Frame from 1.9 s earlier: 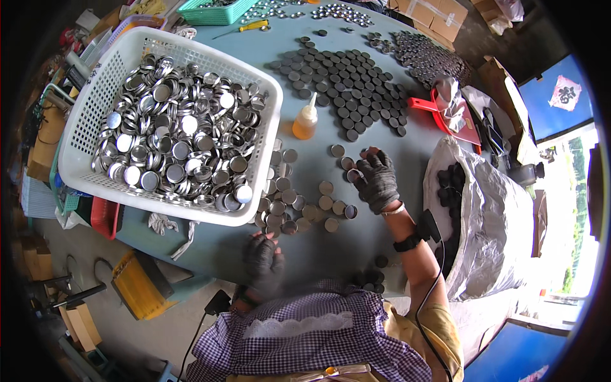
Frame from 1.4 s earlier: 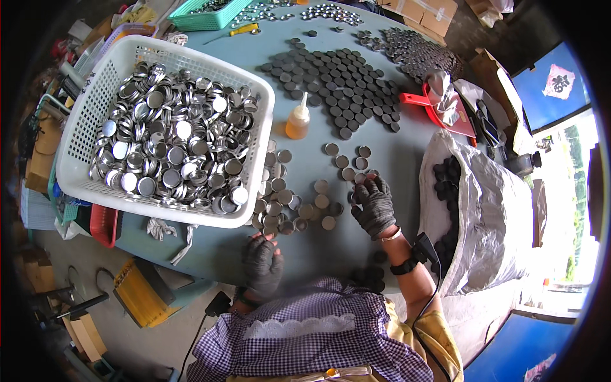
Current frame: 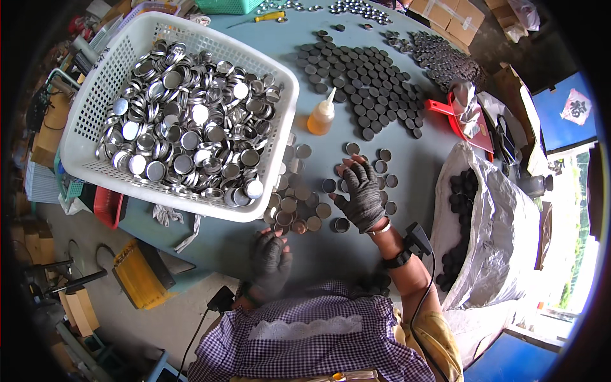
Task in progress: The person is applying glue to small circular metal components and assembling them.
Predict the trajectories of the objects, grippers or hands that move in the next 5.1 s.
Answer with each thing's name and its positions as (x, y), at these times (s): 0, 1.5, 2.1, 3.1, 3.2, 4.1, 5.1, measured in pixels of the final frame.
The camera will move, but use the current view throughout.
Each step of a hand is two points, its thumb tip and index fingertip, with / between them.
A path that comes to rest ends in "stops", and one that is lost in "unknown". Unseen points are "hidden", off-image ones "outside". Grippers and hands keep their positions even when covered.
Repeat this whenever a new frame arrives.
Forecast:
left hand: (286, 249)/(284, 241) (285, 249)/(284, 239) (286, 248)/(283, 239) (286, 248)/(284, 240) (286, 248)/(284, 240) (286, 248)/(284, 240) (333, 241)/(338, 220)
right hand: (335, 198)/(338, 172) (344, 212)/(342, 198) (307, 222)/(305, 196) (325, 218)/(324, 193) (323, 220)/(321, 195) (317, 218)/(315, 208) (343, 192)/(341, 171)

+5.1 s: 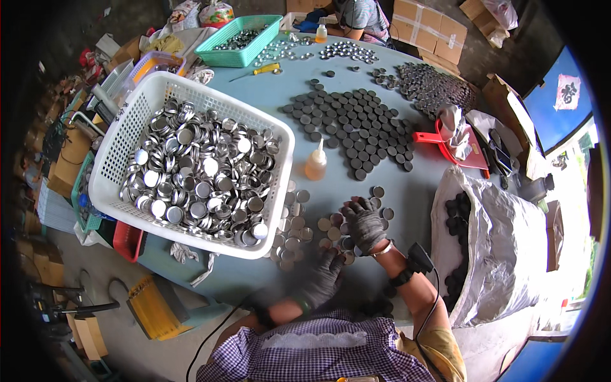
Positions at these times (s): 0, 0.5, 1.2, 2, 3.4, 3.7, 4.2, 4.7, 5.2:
right hand: (345, 229)/(342, 211) (308, 205)/(299, 199) (356, 219)/(352, 207) (310, 217)/(310, 209) (326, 221)/(320, 206) (372, 205)/(372, 190) (365, 206)/(368, 196) (362, 206)/(366, 198) (367, 204)/(368, 200)

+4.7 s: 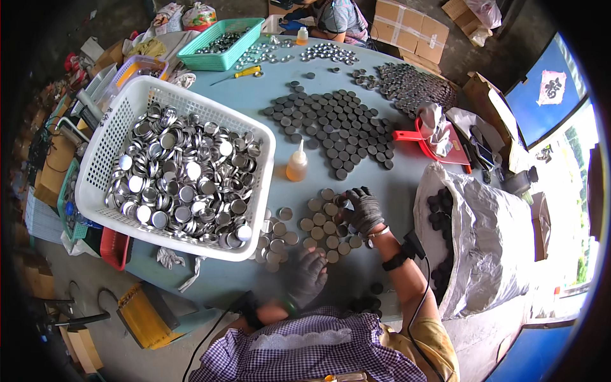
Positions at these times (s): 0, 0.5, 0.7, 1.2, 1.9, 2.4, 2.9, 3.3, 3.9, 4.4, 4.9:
right hand: (343, 205)/(347, 197) (348, 202)/(349, 198) (357, 191)/(358, 188) (352, 197)/(358, 192) (352, 189)/(353, 187) (338, 222)/(334, 203) (313, 198)/(316, 185) (341, 199)/(342, 187) (349, 206)/(349, 188) (342, 201)/(343, 193) (340, 200)/(340, 189)

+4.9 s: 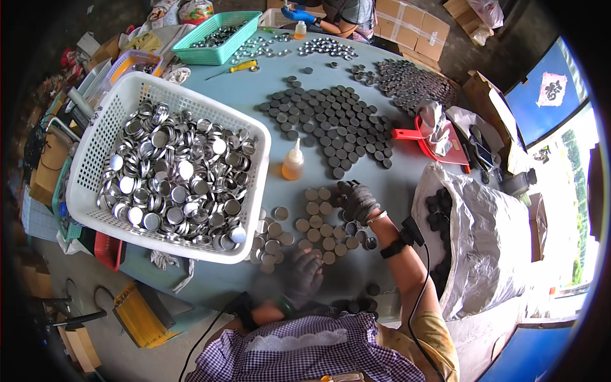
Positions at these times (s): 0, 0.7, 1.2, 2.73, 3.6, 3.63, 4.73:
left hand: (319, 271)/(320, 261) (323, 270)/(324, 260) (320, 270)/(322, 260) (314, 268)/(314, 259) (315, 268)/(316, 261) (315, 268)/(316, 261) (316, 283)/(324, 270)
right hand: (338, 199)/(338, 188) (349, 197)/(346, 192) (364, 204)/(366, 197) (371, 213)/(369, 199) (361, 248)/(358, 239) (360, 250)/(357, 241) (336, 273)/(333, 255)

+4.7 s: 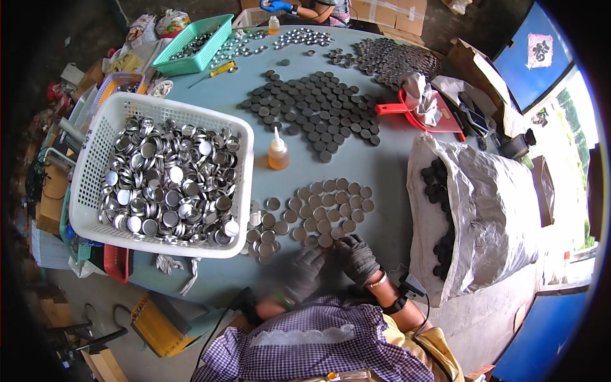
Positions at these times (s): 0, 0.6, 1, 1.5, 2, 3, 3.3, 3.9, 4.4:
glue squeeze bottle with amber liquid: (278, 153) (278, 153) (279, 149) (319, 173) (352, 247) (318, 257) (300, 265) stops
twisted strip of white rag: (191, 278) (191, 278) (191, 278) (191, 278) (191, 278) (219, 256) (244, 285) (250, 287) (254, 290)
left hand: (317, 270)/(324, 255) (308, 224)/(301, 213) (294, 151)/(266, 141) (327, 176)/(311, 158) (340, 268)/(330, 244) (222, 264)/(221, 263) (249, 285)/(246, 272) (252, 293)/(247, 275) (252, 292)/(248, 278)
right hand: (335, 257)/(330, 240) (335, 262)/(329, 254) (335, 264)/(327, 254) (348, 247)/(344, 232) (376, 240)/(346, 230) (335, 262)/(318, 239) (314, 272)/(306, 243) stops

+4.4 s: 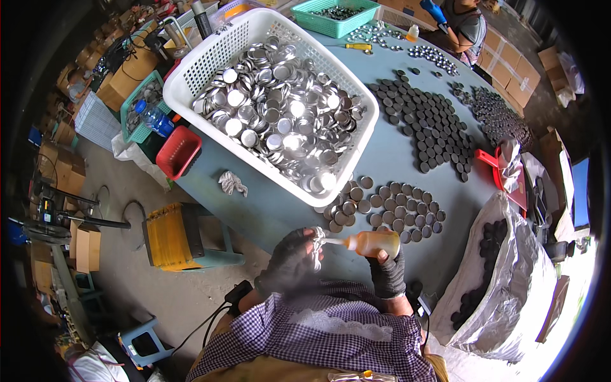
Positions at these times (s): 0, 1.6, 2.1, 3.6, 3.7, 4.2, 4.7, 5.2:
glue squeeze bottle with amber liquid: (372, 244) (381, 228) hidden hidden hidden hidden hidden hidden
twisted strip of white rag: (317, 247) (290, 223) (295, 215) stops
left hand: (308, 250)/(313, 235) (302, 232)/(294, 219) (307, 235)/(290, 217) (309, 231)/(292, 215) (307, 232)/(291, 217) (302, 232)/(288, 220) stops
right hand: (383, 253)/(382, 228) (383, 227)/(392, 216) (309, 244)/(318, 232) (263, 244)/(266, 231) (264, 243)/(267, 230) (267, 239)/(271, 225) (292, 226)/(284, 218) (290, 231)/(275, 224)

